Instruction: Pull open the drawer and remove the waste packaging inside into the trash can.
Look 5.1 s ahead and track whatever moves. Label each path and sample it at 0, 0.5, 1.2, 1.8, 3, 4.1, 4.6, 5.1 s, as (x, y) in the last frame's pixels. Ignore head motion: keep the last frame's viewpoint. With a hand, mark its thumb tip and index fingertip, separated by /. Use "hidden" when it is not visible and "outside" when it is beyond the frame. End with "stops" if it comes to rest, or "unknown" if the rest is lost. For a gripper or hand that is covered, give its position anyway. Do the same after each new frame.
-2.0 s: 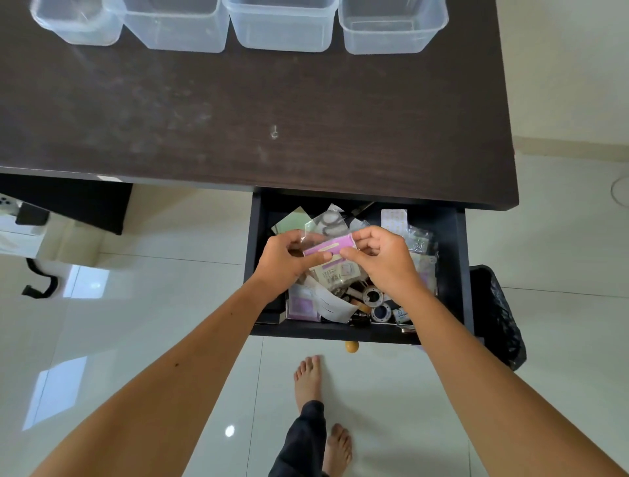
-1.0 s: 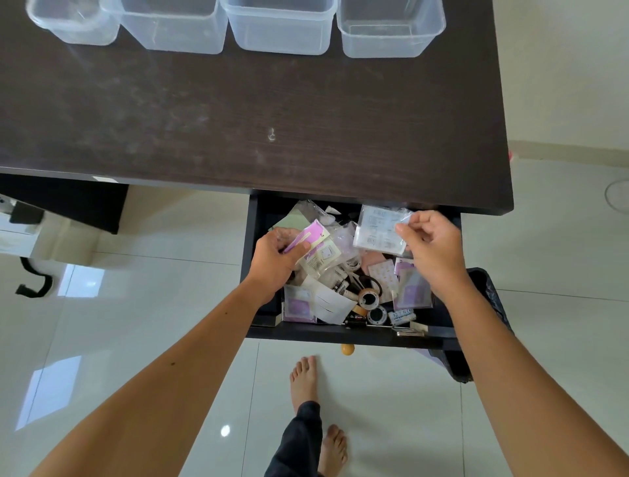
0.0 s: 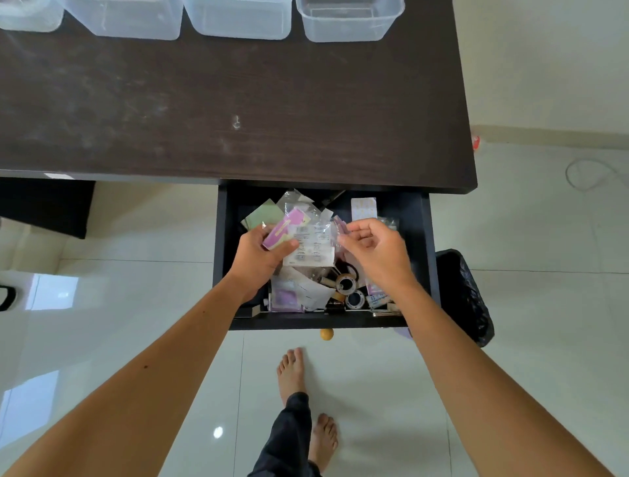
bunch of clear plastic wrappers: (307, 239) (294, 240) (292, 240) (309, 233) (317, 234) (347, 258) (359, 263) (440, 259)
left hand: (297, 243)/(291, 235) (286, 244)/(279, 236) (281, 243)/(277, 235) (305, 235)/(302, 239) (292, 241)/(294, 233) (345, 265)/(339, 266) (357, 264)/(350, 257) (470, 251)/(456, 239)
right hand: (341, 239)/(348, 230) (378, 269)/(377, 230) (373, 255)/(374, 251) (317, 225)/(329, 208) (354, 240)/(351, 232) (363, 266)/(362, 246) (376, 266)/(374, 251) (487, 266)/(486, 253)

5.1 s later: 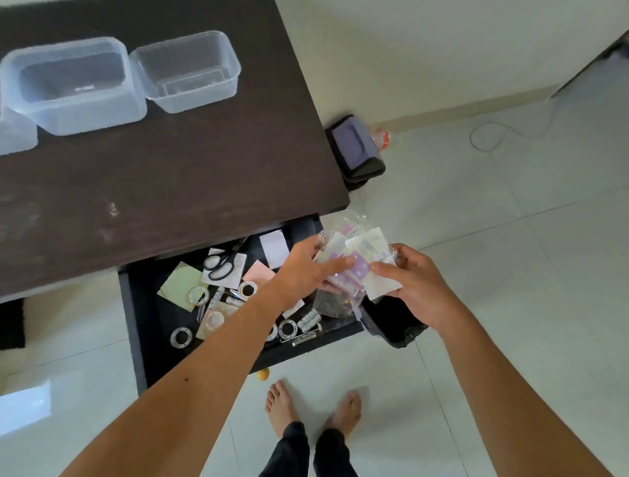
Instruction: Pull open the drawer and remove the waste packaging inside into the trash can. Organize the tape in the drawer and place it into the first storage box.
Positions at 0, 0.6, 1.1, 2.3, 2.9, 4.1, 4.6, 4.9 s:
bunch of clear plastic wrappers: (356, 264) (407, 290) (393, 301) (368, 298) (368, 298) hidden hidden hidden
bunch of small yellow tape rolls: (249, 291) (249, 291) (249, 291) (249, 291) (249, 291) (250, 314) (245, 302) (244, 298)
left hand: (352, 261)/(344, 251) (437, 276)/(413, 272) (416, 288)/(395, 286) (404, 290)/(385, 284) (378, 274)/(367, 264) (218, 320)/(215, 308) (212, 316)/(210, 309) (207, 313)/(198, 306)
right hand: (372, 269)/(373, 256) (441, 294)/(446, 283) (422, 302)/(430, 291) (426, 308)/(428, 299) (402, 271)/(403, 257) (249, 322)/(246, 303) (248, 303)/(239, 279) (246, 298)/(238, 285)

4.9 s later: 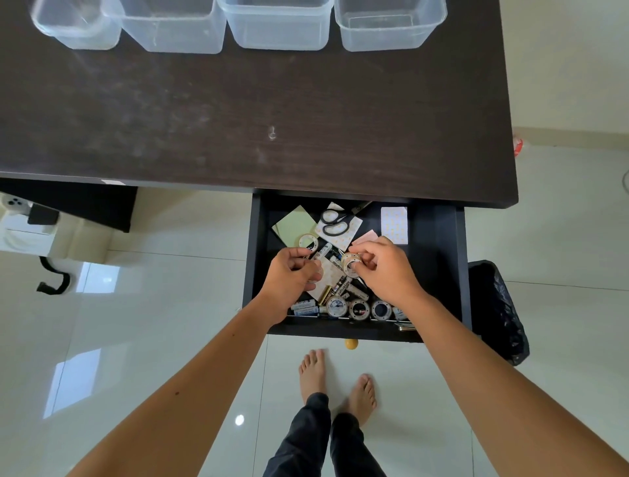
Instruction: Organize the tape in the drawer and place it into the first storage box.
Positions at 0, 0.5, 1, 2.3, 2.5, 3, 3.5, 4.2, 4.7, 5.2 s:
bunch of small yellow tape rolls: (351, 263) (339, 266) (328, 264) (305, 254) (300, 257) (289, 255) (285, 259) (296, 264) (342, 257) (367, 263)
left hand: (318, 263)/(309, 254) (329, 264)/(326, 257) (326, 263)/(327, 258) (298, 250)/(306, 250) (293, 252)/(304, 249) (281, 251)/(288, 247) (279, 253)/(286, 250) (291, 256)/(295, 251) (330, 254)/(343, 246) (371, 262)/(368, 251)
right hand: (355, 263)/(350, 248) (339, 264)/(339, 254) (347, 264)/(344, 254) (341, 305)/(331, 292) (331, 282)/(314, 259) (330, 281)/(321, 271) (329, 236)/(312, 227) (322, 240)/(317, 236) (364, 251)/(356, 241) (378, 264)/(368, 249)

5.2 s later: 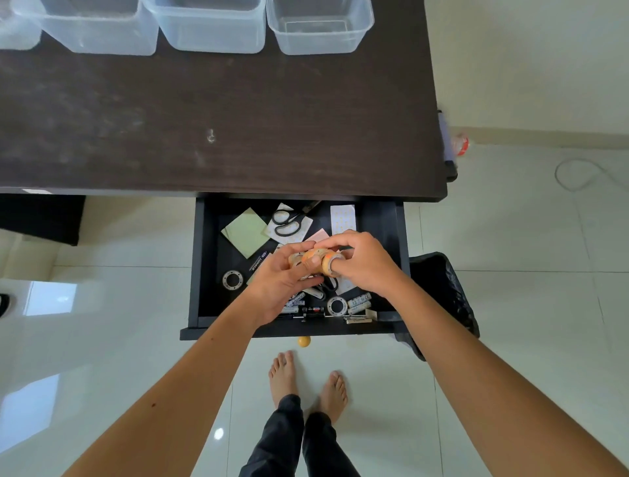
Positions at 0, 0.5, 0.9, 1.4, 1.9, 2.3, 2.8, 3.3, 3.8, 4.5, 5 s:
bunch of small yellow tape rolls: (316, 261) (309, 257) (300, 249) (297, 257) (292, 255) (289, 258) (278, 245) (259, 234) (203, 237) (192, 253) (175, 260)
small yellow tape roll: (337, 306) (337, 306) (337, 306) (337, 306) (337, 306) (335, 305) (332, 275) (286, 228) (230, 230) (229, 244) (222, 231)
left hand: (317, 259)/(316, 249) (307, 252)/(308, 247) (302, 253)/(303, 240) (306, 259)/(305, 246) (297, 258)/(294, 247) (294, 262)/(292, 248) (283, 247)/(280, 236) (264, 236)/(264, 224) (204, 233)/(207, 216) (196, 256)/(191, 237) (170, 264)/(179, 243)
right hand: (324, 261)/(314, 247) (322, 258)/(315, 245) (316, 247)/(304, 232) (313, 254)/(310, 244) (339, 286)/(333, 280) (337, 306)/(327, 295) (332, 274)/(332, 267) (288, 225)/(281, 211) (224, 226)/(211, 218) (230, 244)/(218, 236) (231, 274)/(226, 267)

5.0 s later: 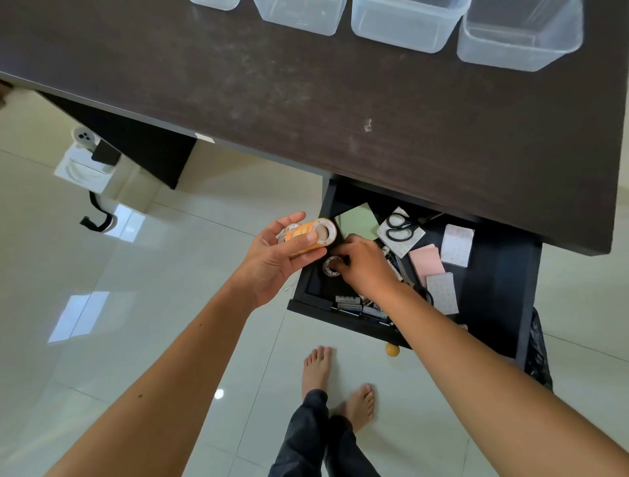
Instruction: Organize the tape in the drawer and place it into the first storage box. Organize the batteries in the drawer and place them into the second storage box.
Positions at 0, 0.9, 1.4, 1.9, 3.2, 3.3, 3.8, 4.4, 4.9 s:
bunch of small yellow tape rolls: (310, 234) (318, 212) (304, 181) (246, 58) outside outside stops
small yellow tape roll: (362, 220) (365, 190) (331, 163) (253, 5) outside hidden hidden hidden hidden
small yellow tape roll: (333, 266) (352, 190) (320, 169) (247, 24) hidden hidden hidden hidden hidden
left hand: (318, 238)/(311, 218) (320, 214)/(315, 195) (304, 177)/(296, 162) (230, 25)/(234, 38) outside outside outside (265, 50)/(271, 43) (354, 221)/(357, 216)
right hand: (334, 262)/(329, 252) (365, 188)/(353, 184) (331, 161)/(317, 155) (261, 19)/(250, 14) outside outside outside (372, 86)/(370, 74) (438, 251)/(435, 238)

